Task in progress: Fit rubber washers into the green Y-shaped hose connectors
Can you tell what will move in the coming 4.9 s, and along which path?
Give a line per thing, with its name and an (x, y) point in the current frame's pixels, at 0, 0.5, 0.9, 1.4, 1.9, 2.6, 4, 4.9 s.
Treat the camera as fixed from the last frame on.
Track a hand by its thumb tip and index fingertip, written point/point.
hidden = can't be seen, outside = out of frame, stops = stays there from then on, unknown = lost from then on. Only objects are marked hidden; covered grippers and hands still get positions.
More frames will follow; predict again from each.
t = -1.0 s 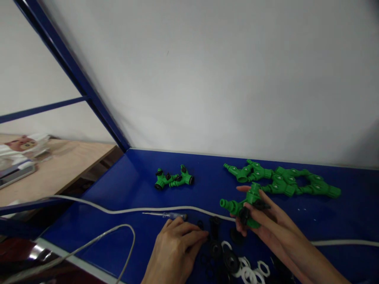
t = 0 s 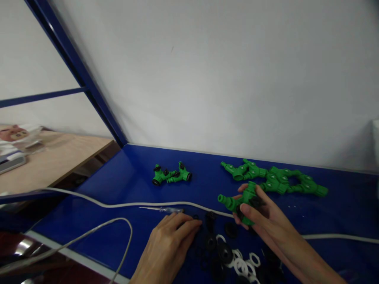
green Y-shaped hose connector: (244, 204) (240, 187) (238, 181) (233, 190) (231, 197) (234, 202) (236, 203) (237, 204)
small black rubber O-ring: (197, 219) (213, 178) (220, 169) (222, 178) (227, 183) (228, 188) (229, 190) (226, 194)
left hand: (195, 228)/(203, 224) (214, 180)/(212, 181) (222, 168)/(226, 169) (225, 176)/(229, 181) (229, 180)/(233, 181) (230, 188)/(228, 190) (231, 180)/(224, 195) (234, 196)/(224, 192)
right hand: (238, 201)/(240, 190) (234, 183)/(237, 173) (234, 175)/(233, 169) (228, 185)/(222, 177) (226, 183)/(221, 196) (228, 191)/(224, 205) (233, 191)/(224, 210) (229, 196)/(225, 210)

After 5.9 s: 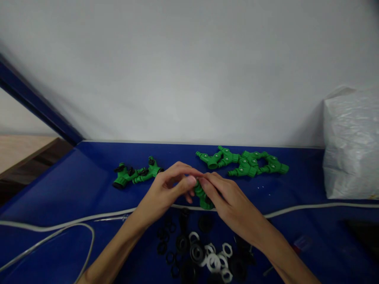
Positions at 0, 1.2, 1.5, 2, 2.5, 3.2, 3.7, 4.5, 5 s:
green Y-shaped hose connector: (204, 196) (213, 189) (211, 193) (211, 199) (211, 196) (205, 196) (207, 197) (211, 207) (214, 208)
small black rubber O-ring: (197, 181) (197, 204) (195, 213) (195, 218) (196, 213) (190, 217) (191, 222) (202, 235) (207, 237)
small black rubber O-ring: hidden (170, 223) (169, 223) (168, 214) (205, 167) (204, 170) (206, 168) (203, 178) (203, 179)
left hand: (200, 180)/(203, 179) (166, 221)/(171, 219) (167, 221)/(169, 221) (167, 213)/(171, 215) (208, 164)/(203, 167) (204, 168)/(206, 171) (195, 159)/(207, 172) (201, 177)/(195, 180) (203, 178)/(197, 182)
right hand: (200, 180)/(198, 196) (210, 172)/(203, 168) (203, 176)/(198, 173) (202, 174)/(197, 180) (207, 171)/(203, 186) (203, 175)/(192, 181) (209, 169)/(194, 182) (199, 181)/(190, 191) (198, 183)/(200, 199)

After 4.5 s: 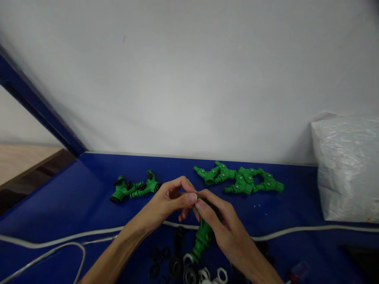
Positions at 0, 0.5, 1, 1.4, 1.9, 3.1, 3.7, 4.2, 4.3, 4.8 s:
green Y-shaped hose connector: (205, 227) (207, 229) (206, 230) (208, 231) (209, 229) (196, 201) (175, 183) (182, 189) stops
small black rubber O-ring: (195, 257) (199, 259) (197, 262) (199, 262) (201, 261) (177, 218) hidden hidden hidden hidden
small black rubber O-ring: (198, 196) (198, 198) (198, 199) (199, 199) (201, 202) (192, 177) (169, 168) (176, 173) (176, 173) (179, 175)
left hand: (196, 196)/(191, 198) (197, 197)/(192, 200) (197, 198)/(192, 200) (197, 196)/(194, 202) (200, 195)/(207, 200) (193, 178)/(199, 180) (181, 170)/(185, 169) (187, 177)/(191, 175) (187, 177)/(191, 175) (186, 177)/(193, 177)
right hand: (194, 200)/(186, 210) (193, 202)/(194, 218) (196, 201)/(195, 219) (198, 199)/(198, 221) (201, 198)/(195, 218) (210, 184)/(194, 182) (208, 223)/(202, 219) outside outside/(210, 279) (214, 282)/(201, 267)

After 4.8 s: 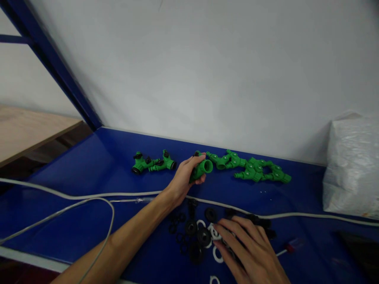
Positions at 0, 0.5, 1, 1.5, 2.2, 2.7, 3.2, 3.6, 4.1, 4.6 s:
green Y-shaped hose connector: (200, 168) (202, 172) (207, 177) (212, 174) (216, 169) (215, 171) (215, 164) (215, 163) (215, 162) (220, 166)
white rubber washer: (216, 233) (229, 189) (217, 175) (214, 177) (218, 174) (218, 175) (217, 170) stops
left hand: (205, 155)/(209, 158) (210, 157)/(213, 164) (211, 160)/(211, 170) (214, 159)/(213, 177) (216, 172)/(214, 159) (215, 176)/(214, 159) (216, 167)/(211, 159) (216, 167)/(211, 158) (215, 167)/(208, 157) (216, 166)/(217, 164)
right hand: (224, 239)/(213, 228) (228, 195)/(222, 186) (215, 178)/(212, 169) (214, 175)/(209, 162) (221, 171)/(215, 160) (219, 174)/(212, 162) (217, 174)/(217, 157) (217, 177)/(214, 159) (220, 173)/(217, 157) (218, 175)/(220, 162)

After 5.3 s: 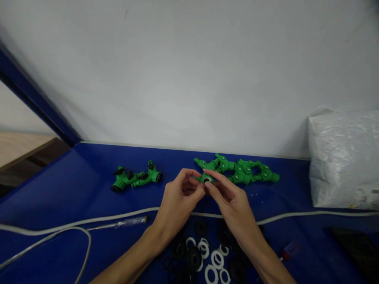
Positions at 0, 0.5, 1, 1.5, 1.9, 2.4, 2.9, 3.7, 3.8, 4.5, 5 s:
green Y-shaped hose connector: (205, 179) (205, 180) (206, 180) (206, 182) (205, 182) (205, 180) (185, 180) (180, 179) (183, 179) (189, 181) (192, 183)
white rubber washer: (207, 181) (207, 183) (207, 185) (208, 188) (206, 189) (196, 184) (185, 179) (182, 171) (186, 171) (196, 180) hidden
black threaded adapter ring: (201, 227) (201, 227) (201, 227) (201, 227) (201, 227) (201, 227) (201, 227) (198, 223) (205, 206) (208, 178) (202, 184)
left hand: (204, 183)/(201, 178) (204, 185)/(204, 182) (205, 188)/(206, 181) (205, 189)/(206, 180) (203, 189)/(204, 183) (204, 182)/(203, 181) (190, 163)/(197, 174) (180, 159)/(195, 166) (181, 160)/(196, 166) (191, 163)/(202, 172) (196, 166)/(203, 176)
right hand: (206, 182)/(202, 171) (207, 184)/(203, 174) (208, 185)/(203, 172) (210, 187)/(205, 174) (208, 189)/(203, 175) (209, 188)/(204, 175) (207, 195)/(201, 184) (203, 228)/(193, 221) (206, 211)/(195, 202) (207, 185)/(202, 174) (201, 191)/(200, 180)

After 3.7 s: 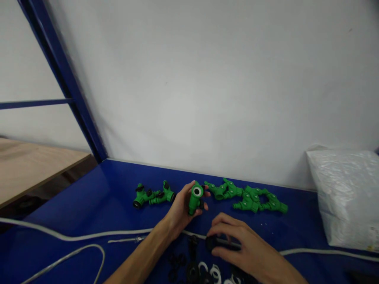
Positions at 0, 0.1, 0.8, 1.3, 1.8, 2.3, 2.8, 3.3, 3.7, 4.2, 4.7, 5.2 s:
green Y-shaped hose connector: (195, 199) (198, 199) (204, 201) (206, 203) (205, 204) (204, 206) (206, 209) stops
white rubber washer: (197, 192) (200, 192) (209, 201) hidden hidden hidden hidden hidden hidden hidden hidden hidden
black threaded adapter ring: (212, 243) (219, 225) (220, 200) (215, 205) (214, 204) (212, 206) (214, 209) stops
left hand: (195, 181)/(208, 187) (196, 181)/(209, 188) (206, 184)/(214, 194) (210, 187)/(215, 197) (208, 188)/(215, 202) (208, 188)/(213, 210) (212, 193)/(215, 209) (210, 192)/(216, 207) (210, 193)/(215, 209) (210, 192)/(213, 210) (210, 193)/(216, 208) (210, 192)/(216, 206)
right hand: (216, 249)/(207, 240) (219, 231)/(210, 220) (219, 206)/(215, 195) (214, 211)/(213, 200) (215, 211)/(210, 196) (221, 213)/(205, 202) (214, 219)/(212, 202) (218, 216)/(213, 203) (216, 218)/(209, 201) (214, 217)/(207, 202) (215, 218)/(208, 202) (215, 217)/(207, 207)

